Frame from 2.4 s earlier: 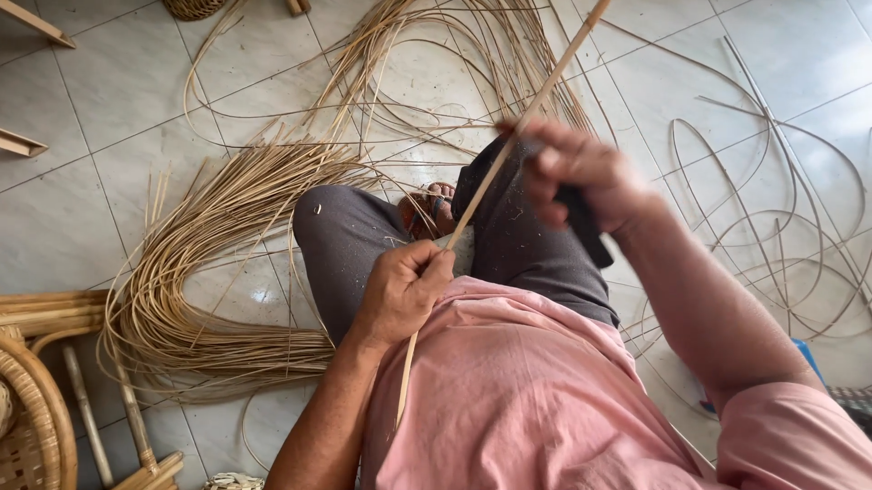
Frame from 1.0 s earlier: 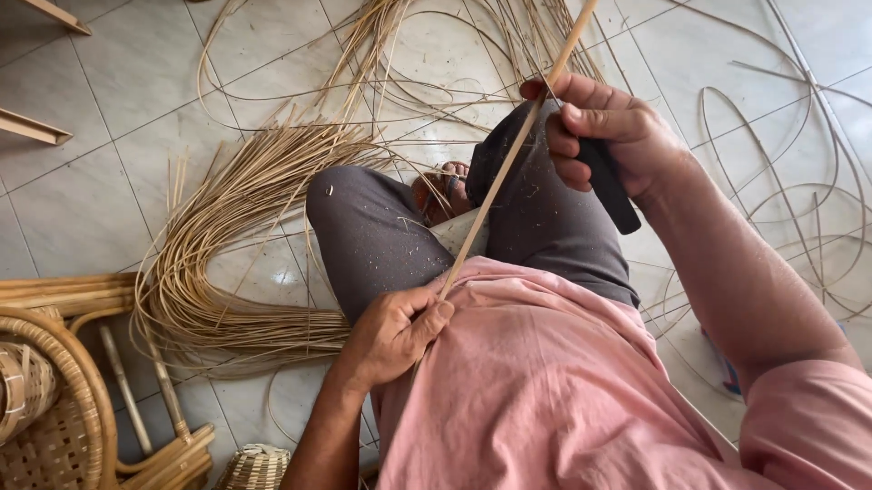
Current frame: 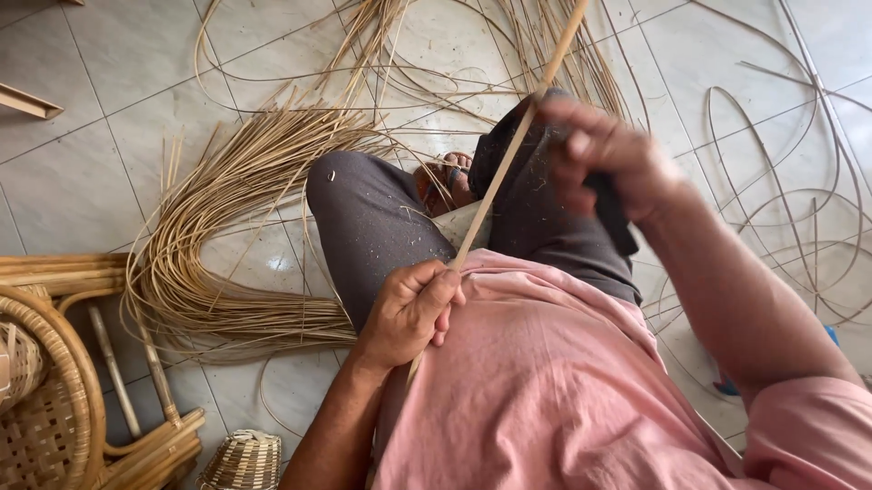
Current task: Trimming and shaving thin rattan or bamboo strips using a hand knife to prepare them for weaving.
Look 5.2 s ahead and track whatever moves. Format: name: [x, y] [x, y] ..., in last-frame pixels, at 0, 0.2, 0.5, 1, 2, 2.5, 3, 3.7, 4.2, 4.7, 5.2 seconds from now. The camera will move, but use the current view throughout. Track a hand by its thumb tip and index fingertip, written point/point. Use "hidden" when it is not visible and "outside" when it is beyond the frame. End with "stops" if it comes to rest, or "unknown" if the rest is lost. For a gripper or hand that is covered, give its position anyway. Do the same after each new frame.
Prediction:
black-handled knife: [579, 157] [473, 259] [591, 105] [583, 114] [560, 100] [437, 290] [520, 150] [452, 187] [450, 180] [447, 185] [464, 191]
flat rattan strip: [488, 201] [486, 209] [490, 211] [481, 209] [466, 233] [449, 248] [466, 204] [474, 155] [465, 152] [461, 167] [451, 153]
left hand: [452, 276]/[461, 305] [460, 271]/[467, 296] [453, 301]/[468, 298] [436, 293]/[438, 287] [424, 330]/[453, 325] [416, 336]/[431, 350] [402, 366]/[408, 372] [455, 207]/[473, 233] [457, 193]/[462, 211] [456, 191]/[449, 213] [436, 201]/[455, 212]
right hand: [575, 144]/[545, 103] [501, 276]/[457, 243] [616, 119]/[548, 88] [597, 116]/[546, 77] [577, 98]/[522, 76] [483, 302]/[444, 296] [530, 157]/[498, 148] [482, 215]/[455, 179] [478, 211]/[449, 154] [471, 213]/[457, 161] [495, 223]/[473, 157]

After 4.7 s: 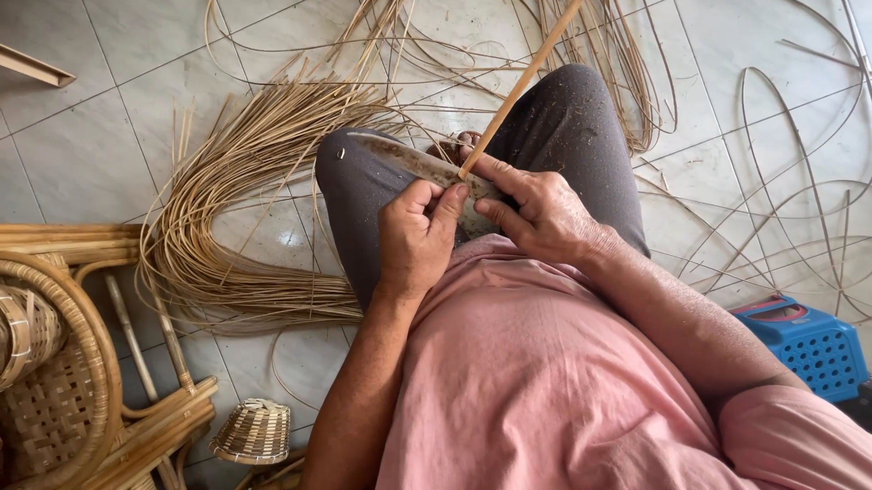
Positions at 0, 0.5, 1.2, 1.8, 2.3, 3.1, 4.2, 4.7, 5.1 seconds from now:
black-handled knife: [456, 181] [474, 188] [458, 190] [462, 190] [491, 182] [501, 184] [442, 231] [501, 158] [545, 136]
flat rattan strip: [471, 163] [462, 149] [482, 166] [488, 168] [476, 143] [464, 179] [467, 200] [473, 193] [499, 188]
left hand: [465, 188]/[457, 209] [444, 198]/[463, 209] [462, 206]/[477, 234] [470, 215]/[487, 248] [454, 198]/[465, 202] [451, 221]/[471, 233] [450, 241]/[465, 254] [460, 245]/[474, 238] [477, 207]/[482, 212]
right hand: [480, 210]/[468, 157] [504, 222]/[484, 153] [484, 222]/[465, 153] [482, 223]/[461, 171] [532, 224]/[505, 153] [532, 217]/[507, 155] [474, 259]/[441, 210] [512, 236]/[491, 142] [508, 167]/[512, 152]

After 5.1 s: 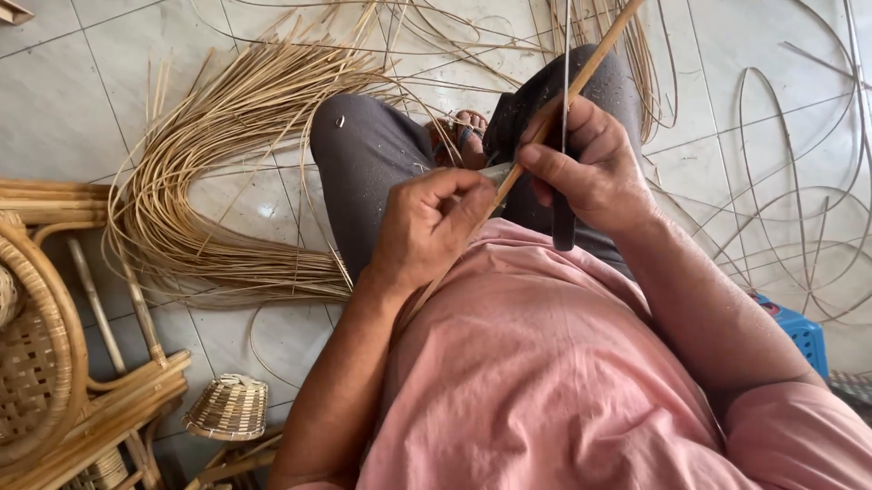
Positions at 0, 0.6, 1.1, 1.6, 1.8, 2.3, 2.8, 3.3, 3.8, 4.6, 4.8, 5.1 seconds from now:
black-handled knife: [564, 125] [519, 129] [500, 135] [499, 155] [492, 162] [569, 66] [554, 122] [666, 34] [475, 191] [511, 159] [611, 67] [619, 72]
flat rattan strip: [512, 177] [504, 164] [519, 135] [520, 120] [504, 137] [504, 137] [487, 144] [480, 157] [548, 119] [502, 138] [523, 135] [525, 125]
left hand: [489, 195]/[492, 201] [413, 51]/[428, 73] outside [473, 74]/[489, 72] outside/[505, 6] [447, 155]/[458, 141] [463, 190]/[476, 204] [460, 214]/[460, 225] [478, 218]/[479, 201] [451, 238]/[455, 256] [455, 248]/[461, 259] [448, 249]/[460, 259]
right hand: [523, 155]/[528, 139] [496, 180]/[485, 138] [483, 201]/[476, 185] [481, 200]/[482, 197] [476, 212]/[483, 211] [523, 96]/[523, 88] [493, 175]/[498, 146] [642, 62]/[625, 46] [510, 180]/[502, 176] [534, 179]/[497, 149] [598, 88]/[571, 55] [615, 69]/[596, 8]

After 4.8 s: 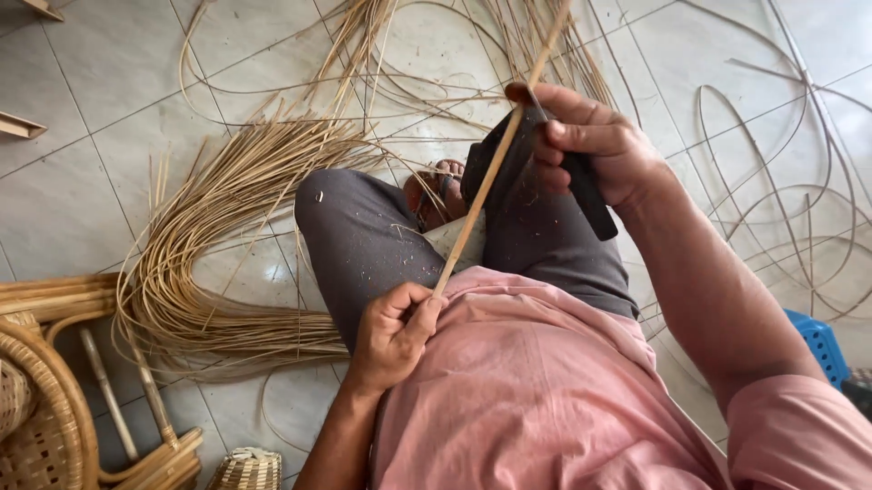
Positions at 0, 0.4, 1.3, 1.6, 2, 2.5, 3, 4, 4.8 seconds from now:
black-handled knife: [548, 122] [557, 125] [481, 237] [579, 91] [581, 99] [549, 182] [471, 260] [570, 136] [584, 133]
flat rattan strip: [482, 191] [483, 181] [483, 196] [495, 197] [491, 192] [489, 196] [479, 185] [494, 193] [450, 203]
left hand: [438, 301]/[446, 309] [432, 302]/[446, 309] [437, 299]/[448, 310] [441, 318]/[450, 322] [461, 270]/[458, 279] [461, 264]/[456, 279] [445, 271]/[450, 288] [448, 294]/[443, 306] [429, 308]/[425, 321]
right hand: [540, 142]/[512, 117] [552, 123]/[525, 75] [511, 255]/[465, 224] [594, 102]/[539, 69] [582, 109]/[526, 73] [547, 172]/[502, 136] [498, 276]/[457, 244] [560, 128]/[544, 87] [604, 140]/[545, 107]

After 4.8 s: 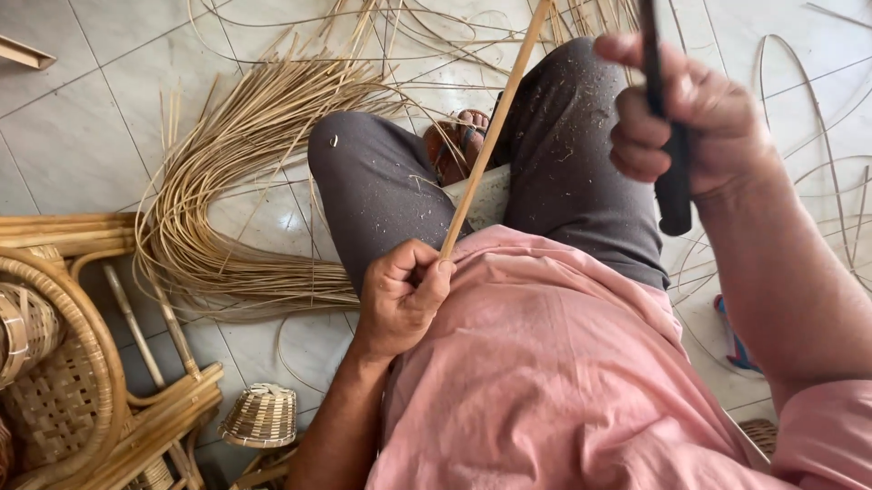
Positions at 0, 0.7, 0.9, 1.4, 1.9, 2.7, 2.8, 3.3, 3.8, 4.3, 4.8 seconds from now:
black-handled knife: [654, 82] [505, 205] [565, 80] [515, 125] [522, 125] [495, 138] [733, 18] [751, 20] [677, 60] [698, 64] [687, 65]
flat rattan strip: [484, 157] [523, 137] [513, 155] [505, 153] [508, 142] [501, 170] [502, 183] [501, 186] [497, 182] [498, 198] [491, 220]
left hand: [451, 269]/[447, 283] [464, 269]/[460, 283] [456, 285]/[457, 294] [530, 127]/[522, 72] [522, 134]/[513, 177] [493, 199]/[514, 182] [483, 219]/[503, 208] [484, 239]/[501, 228] [473, 241]/[491, 248] [472, 251]/[491, 257] [467, 279]/[481, 271]
right hand: [679, 91]/[610, 48] [522, 224]/[487, 194] [586, 106]/[560, 56] [546, 167]/[522, 82] [545, 151]/[553, 26] [532, 176]/[513, 150] [682, 27]/[673, 7] [702, 21]/outside [659, 58]/outside [671, 56]/[656, 15] [649, 61]/[627, 18]

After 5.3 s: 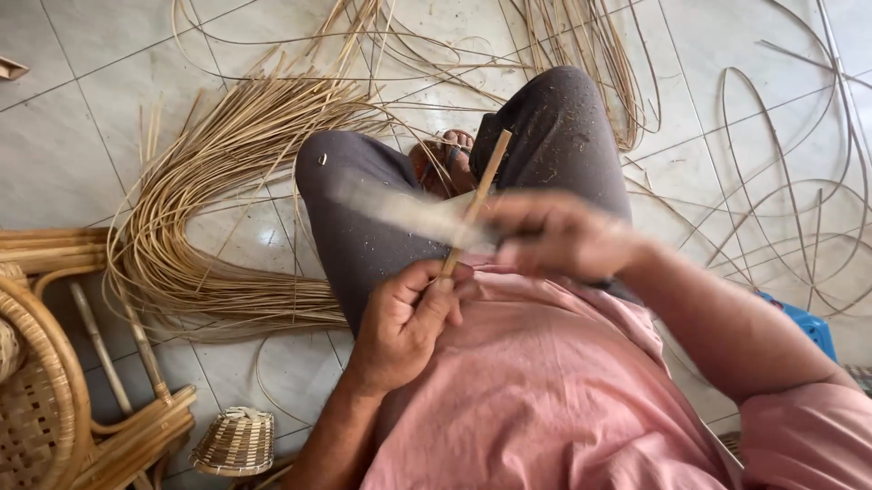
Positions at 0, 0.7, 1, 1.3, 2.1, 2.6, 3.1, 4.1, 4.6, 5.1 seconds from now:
black-handled knife: [456, 231] [539, 130] [527, 132] [546, 121] [572, 97] [560, 129] [562, 94] [688, 44] [512, 149] [572, 102]
flat rattan strip: [466, 225] [477, 223] [470, 232] [476, 221] [487, 202] [472, 147] [498, 184] [490, 194] [478, 187] [497, 197]
left hand: [452, 271]/[470, 301] [464, 246]/[456, 255] [427, 101]/[420, 115] [350, 80]/[349, 81] [432, 196]/[419, 193] [440, 260]/[449, 267] [456, 293]/[455, 298] [443, 313]/[440, 309] [437, 306]/[442, 303] [445, 311]/[445, 306]
right hand: [505, 243]/[457, 196] [505, 173]/[509, 172] [502, 194]/[502, 181] [516, 165]/[522, 158] [542, 117]/[553, 109] [542, 149]/[518, 109] [521, 152]/[527, 158] [632, 83]/[630, 100] [520, 209]/[504, 164] [533, 160]/[539, 167]

